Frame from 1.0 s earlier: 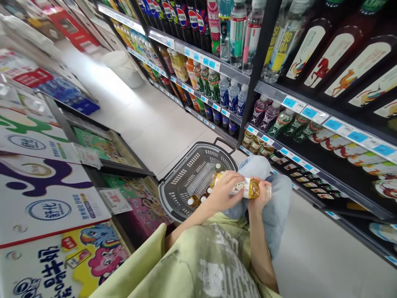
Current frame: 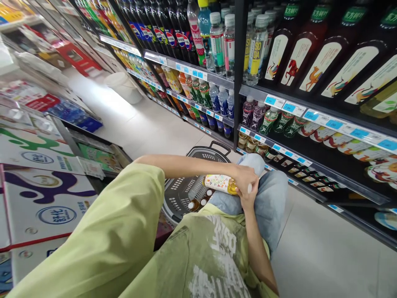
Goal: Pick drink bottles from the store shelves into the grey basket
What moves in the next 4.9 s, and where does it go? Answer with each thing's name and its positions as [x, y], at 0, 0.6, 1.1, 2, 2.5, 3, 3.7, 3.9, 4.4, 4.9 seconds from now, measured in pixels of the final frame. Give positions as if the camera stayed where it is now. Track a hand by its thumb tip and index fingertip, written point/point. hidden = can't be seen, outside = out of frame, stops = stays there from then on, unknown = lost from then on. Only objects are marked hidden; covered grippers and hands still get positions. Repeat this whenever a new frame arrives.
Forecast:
yellow tea bottle with white label: [223, 184] [209, 170] [195, 182] [199, 190] [197, 191] stops
green sports drink bottle: [269, 121] [269, 121] [269, 121] [269, 121] [269, 121] [269, 121] [268, 121] [267, 123] [272, 127] [278, 153]
left hand: [244, 194]/[245, 189] [207, 171]/[205, 168] [196, 184]/[194, 182] [201, 191]/[198, 188] [215, 166]/[216, 165] [263, 157]/[263, 157] [259, 145]/[263, 143] [259, 146]/[262, 145] [258, 147]/[261, 147] [259, 153]/[262, 134]

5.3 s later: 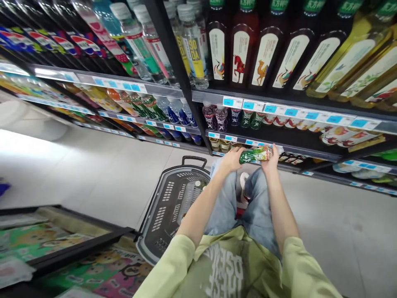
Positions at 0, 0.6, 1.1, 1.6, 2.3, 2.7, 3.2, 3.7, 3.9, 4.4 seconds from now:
green sports drink bottle: [257, 155] [255, 158] [257, 157] [256, 157] [255, 157] [256, 159] [256, 158] [257, 157] [255, 158] [251, 169]
left hand: [240, 165]/[245, 149] [245, 171]/[247, 154] [247, 169]/[247, 160] [242, 172]/[248, 153] [244, 172]/[247, 154] [245, 173]/[249, 156] [245, 172]/[249, 156] [244, 170]/[250, 152] [245, 171]/[251, 153] [249, 165]/[248, 165]
right hand: [274, 143]/[266, 146] [272, 145]/[269, 147] [276, 146]/[271, 146] [276, 143]/[271, 147] [272, 143]/[269, 147] [274, 146]/[271, 148] [274, 146]/[271, 148] [276, 144]/[273, 147] [276, 144]/[271, 145] [262, 146]/[258, 148]

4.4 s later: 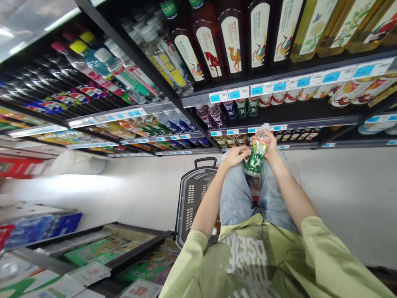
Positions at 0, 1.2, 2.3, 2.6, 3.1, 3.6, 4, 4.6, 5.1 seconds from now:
green sports drink bottle: [257, 155] [238, 176] [206, 198] [217, 206] [218, 204] [213, 191] [214, 202] stops
left hand: [251, 152]/[251, 152] [226, 177]/[222, 174] [203, 193]/[198, 194] [215, 202]/[211, 201] [217, 200]/[215, 199] [211, 193]/[210, 190] [237, 190]/[228, 177] [237, 186]/[227, 174] [236, 186]/[228, 174]
right hand: [260, 130]/[257, 133] [254, 149]/[251, 148] [244, 150]/[246, 151] [244, 150]/[247, 150] [243, 149]/[246, 150] [244, 151]/[245, 152] [239, 160]/[242, 158] [259, 142]/[259, 141] [250, 139]/[255, 131]

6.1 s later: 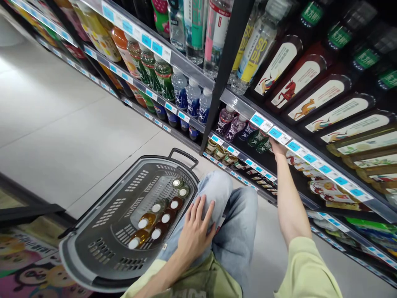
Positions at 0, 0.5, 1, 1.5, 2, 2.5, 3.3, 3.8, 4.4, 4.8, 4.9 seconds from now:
purple sports drink bottle: [235, 127] [235, 127] [234, 129] [244, 142] [238, 196] [226, 215] [223, 212] [225, 212] [220, 206] [216, 202] [217, 202]
left hand: [211, 221]/[214, 201] [212, 221]/[215, 202] [213, 222]/[216, 202] [215, 227]/[217, 207] [214, 224]/[207, 203] [217, 230]/[214, 217] [218, 232]/[217, 222] [207, 239]/[222, 235] [211, 229]/[205, 205] [199, 211]/[200, 202] [200, 213]/[202, 201]
right hand: [270, 137]/[274, 136] [270, 140]/[277, 139] [231, 117]/[240, 115] [248, 139]/[249, 138] [263, 200]/[253, 195] [256, 208]/[248, 202] [249, 202]/[244, 193] [249, 201]/[245, 193] [246, 211]/[246, 194] [238, 210]/[242, 194] [237, 209]/[242, 193]

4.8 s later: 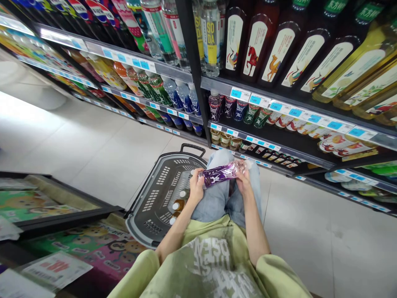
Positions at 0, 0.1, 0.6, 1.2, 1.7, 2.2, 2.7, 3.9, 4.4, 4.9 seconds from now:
purple sports drink bottle: [221, 174] [221, 173] [222, 173] [223, 173] [232, 189] [216, 207] [186, 197] [186, 187] [186, 183] [188, 183]
left hand: [202, 176]/[205, 173] [202, 176]/[206, 172] [202, 176]/[206, 170] [202, 175]/[206, 170] [219, 188]/[218, 182] [213, 193]/[206, 194] [166, 187]/[158, 194] [188, 189]/[187, 184] [191, 181]/[190, 182] [193, 188]/[190, 182]
right hand: [235, 172]/[240, 161] [235, 172]/[239, 161] [235, 171]/[237, 160] [237, 171]/[237, 160] [232, 177]/[231, 168] [217, 206]/[210, 189] [226, 178]/[225, 182] [226, 174]/[228, 181] [233, 175]/[235, 181] [232, 174]/[233, 180]

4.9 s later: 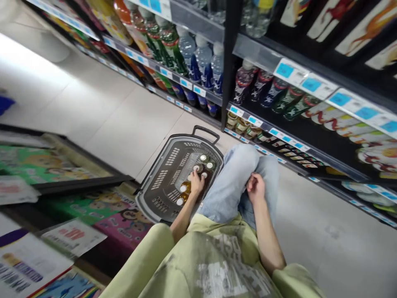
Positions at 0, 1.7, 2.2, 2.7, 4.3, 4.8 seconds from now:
green sports drink bottle: [300, 108] [300, 108] [293, 109] [300, 129] [253, 190] [254, 191]
left hand: [202, 175]/[199, 168] [234, 183]/[239, 186] [232, 183]/[238, 184] [233, 186]/[240, 188] [245, 210]/[247, 195] [247, 211]/[249, 195]
right hand: [251, 173]/[252, 180] [309, 103]/[319, 100] [300, 93]/[308, 91] [311, 122]/[311, 121] unknown

